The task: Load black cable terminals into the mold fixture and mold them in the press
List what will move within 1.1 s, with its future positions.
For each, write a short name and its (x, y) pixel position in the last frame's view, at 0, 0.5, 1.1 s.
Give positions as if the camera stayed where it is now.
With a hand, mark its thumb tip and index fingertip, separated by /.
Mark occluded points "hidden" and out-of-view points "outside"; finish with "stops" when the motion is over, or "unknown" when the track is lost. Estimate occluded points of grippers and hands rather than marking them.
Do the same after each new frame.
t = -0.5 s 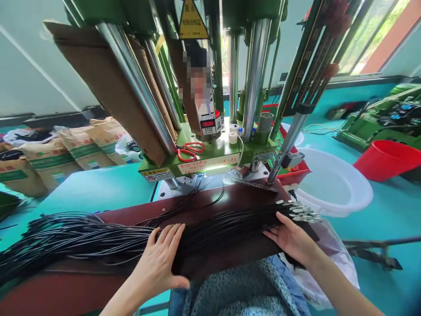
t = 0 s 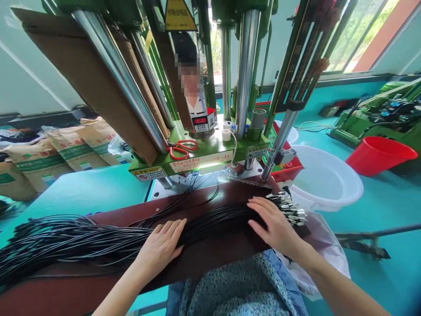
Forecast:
bundle of black cables with metal terminals: (164, 233) (168, 235) (174, 225)
left hand: (180, 240)/(188, 221) (199, 224)/(200, 215) (220, 198)/(218, 196)
right hand: (252, 220)/(247, 208) (237, 204)/(246, 203) (248, 234)/(239, 232)

